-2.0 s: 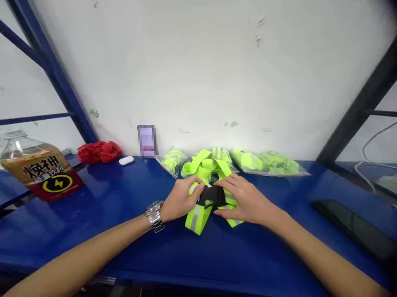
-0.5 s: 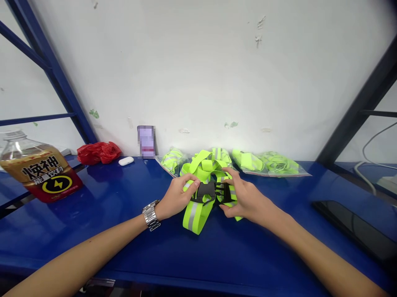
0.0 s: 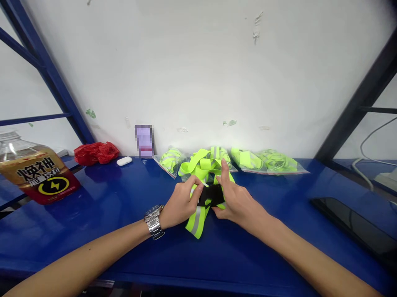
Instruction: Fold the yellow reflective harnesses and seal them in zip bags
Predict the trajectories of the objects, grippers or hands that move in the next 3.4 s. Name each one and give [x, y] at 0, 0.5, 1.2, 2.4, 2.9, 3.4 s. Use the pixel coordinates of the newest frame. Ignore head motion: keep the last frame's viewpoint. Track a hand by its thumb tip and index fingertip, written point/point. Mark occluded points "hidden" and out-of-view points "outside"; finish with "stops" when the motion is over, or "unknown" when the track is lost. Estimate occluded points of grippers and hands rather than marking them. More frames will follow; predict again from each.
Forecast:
yellow reflective harness with black buckle: [207, 188] [210, 182] [220, 177] [221, 162] [225, 158] [226, 155]
left hand: [203, 186]/[202, 190] [205, 191]/[207, 175] [233, 197]/[221, 198] [215, 140]/[219, 144] [235, 140]/[243, 140] [212, 131]/[211, 132]
right hand: [218, 205]/[224, 163] [223, 198]/[213, 175] [234, 183]/[224, 174] [236, 145]/[229, 145] [239, 133]/[237, 132] [236, 130]/[242, 129]

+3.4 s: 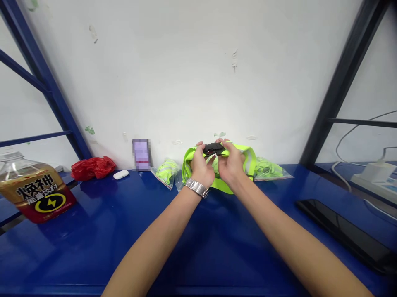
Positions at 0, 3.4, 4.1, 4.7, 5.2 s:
yellow reflective harness with black buckle: [217, 165] [225, 205] [223, 202] [226, 199] [228, 201]
left hand: [203, 144]/[202, 145] [212, 222]/[215, 210] [211, 232]/[211, 210] [210, 232]/[217, 216] [212, 217]/[214, 218]
right hand: [223, 143]/[228, 141] [215, 238]/[217, 218] [225, 229]/[215, 218] [226, 227]/[214, 219] [228, 211]/[223, 208]

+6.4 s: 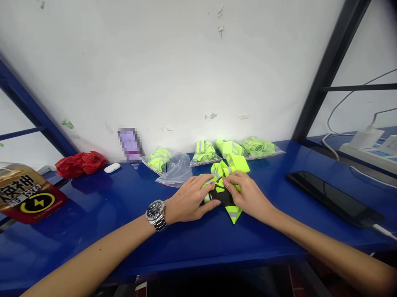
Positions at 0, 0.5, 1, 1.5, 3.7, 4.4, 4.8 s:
yellow reflective harness with black buckle: [228, 186] [227, 187] [226, 181] [226, 178] [213, 185] [218, 179] [218, 180]
right hand: [227, 182]/[224, 187] [230, 225]/[221, 185] [231, 198]/[225, 188] [237, 189]/[228, 186] [222, 178]/[216, 182] [222, 188]/[222, 179] [223, 189]/[222, 179]

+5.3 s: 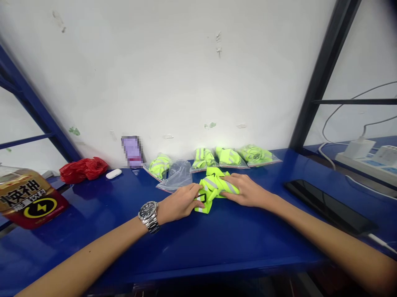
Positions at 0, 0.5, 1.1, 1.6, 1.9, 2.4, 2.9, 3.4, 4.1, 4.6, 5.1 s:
yellow reflective harness with black buckle: [215, 187] [221, 184] [218, 192] [212, 191] [213, 188] [218, 192] [220, 196] [220, 192] [223, 193] [224, 187] [221, 191]
left hand: [203, 203]/[204, 195] [212, 191]/[209, 180] [214, 203]/[211, 196] [215, 196]/[205, 195] [214, 188]/[206, 169] [220, 207]/[215, 181] [211, 208]/[210, 189] [206, 198]/[211, 180] [212, 201]/[224, 173] [188, 188]/[189, 172] unknown
right hand: [222, 194]/[219, 183] [223, 192]/[227, 189] [220, 197]/[220, 182] [211, 190]/[209, 182] [211, 178]/[222, 185] [213, 177]/[218, 181] [214, 175]/[221, 186] [211, 195]/[209, 185] [214, 192]/[218, 182] [221, 187]/[222, 174] [221, 190]/[222, 178]

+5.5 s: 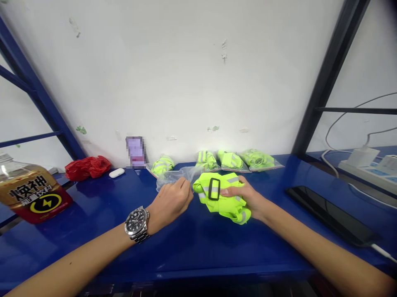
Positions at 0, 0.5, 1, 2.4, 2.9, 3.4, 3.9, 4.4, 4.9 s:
yellow reflective harness with black buckle: [222, 196] [222, 196] [224, 198] [218, 198] [217, 195] [215, 190] [214, 187] [215, 193] [213, 197]
clear plastic zip bag: [178, 179] [181, 178] [178, 187] [177, 190] [178, 187] [186, 179] [188, 186] [183, 185] [183, 186]
left hand: [190, 189]/[186, 195] [191, 192]/[188, 199] [197, 216]/[198, 203] [200, 207]/[205, 186] [202, 208]/[208, 189] [211, 194]/[205, 180] [218, 199]/[217, 201] [203, 200]/[212, 172] [210, 208]/[208, 175]
right hand: [221, 195]/[218, 188] [221, 194]/[217, 189] [219, 196]/[217, 191] [209, 196]/[213, 192] unknown

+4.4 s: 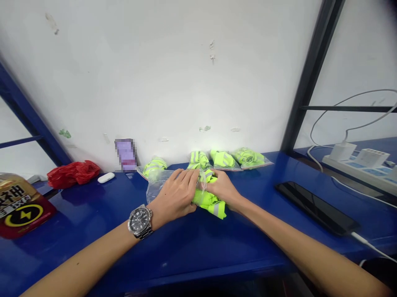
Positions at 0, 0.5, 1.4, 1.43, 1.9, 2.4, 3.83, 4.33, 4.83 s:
yellow reflective harness with black buckle: [206, 194] [202, 198] [199, 205] [199, 205] [195, 214] [207, 206] [198, 214] [204, 216] [208, 203]
clear plastic zip bag: [172, 187] [170, 189] [179, 195] [179, 195] [178, 201] [188, 198] [187, 205] [193, 210] [202, 204]
left hand: [194, 201]/[202, 172] [200, 209]/[196, 176] [207, 217]/[206, 185] [206, 219]/[205, 185] [201, 221]/[202, 189] [217, 225]/[214, 186] [205, 234]/[204, 190] [217, 240]/[218, 198] [218, 220]/[215, 185]
right hand: [200, 185]/[202, 175] [204, 201]/[204, 185] [193, 202]/[199, 191] [194, 203]/[198, 191] [196, 202]/[193, 196] unknown

